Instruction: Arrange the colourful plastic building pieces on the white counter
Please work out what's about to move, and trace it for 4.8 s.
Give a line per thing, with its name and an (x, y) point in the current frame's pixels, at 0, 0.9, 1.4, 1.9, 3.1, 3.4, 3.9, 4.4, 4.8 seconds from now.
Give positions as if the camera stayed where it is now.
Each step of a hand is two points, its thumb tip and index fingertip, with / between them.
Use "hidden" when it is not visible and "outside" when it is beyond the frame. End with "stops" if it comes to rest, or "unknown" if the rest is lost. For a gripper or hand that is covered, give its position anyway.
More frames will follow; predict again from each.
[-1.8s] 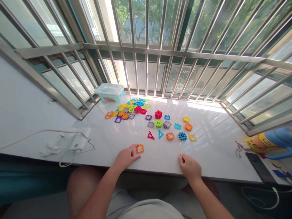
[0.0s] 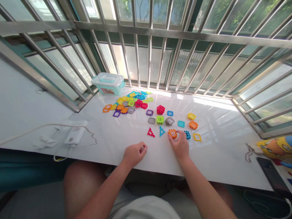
left hand: (146, 147)/(145, 149) (145, 147)/(144, 150) (145, 146)/(144, 150) (113, 119)/(112, 114) (112, 115)/(109, 111) stops
right hand: (170, 135)/(176, 131) (171, 136)/(176, 132) (164, 143)/(168, 149) (164, 142)/(168, 148) stops

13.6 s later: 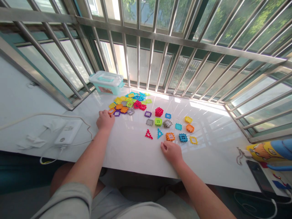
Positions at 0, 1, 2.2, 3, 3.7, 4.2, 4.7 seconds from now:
orange square frame piece: (111, 111) (111, 111) (111, 111) (111, 111) (110, 112) (108, 113) (120, 126)
left hand: (112, 115)/(109, 113) (111, 115)/(109, 113) (111, 115)/(109, 113) (111, 115)/(109, 113) (111, 115)/(108, 113) (112, 115)/(107, 112) (124, 126)/(121, 123)

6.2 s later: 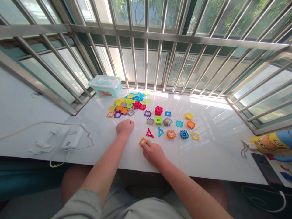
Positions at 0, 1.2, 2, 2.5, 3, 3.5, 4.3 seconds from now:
orange square frame piece: (143, 142) (144, 148) (145, 147) (149, 149) (167, 137) stops
right hand: (144, 149)/(142, 145) (146, 153)/(146, 151) (147, 152)/(147, 150) (153, 154)/(152, 152) (170, 142)/(169, 140) stops

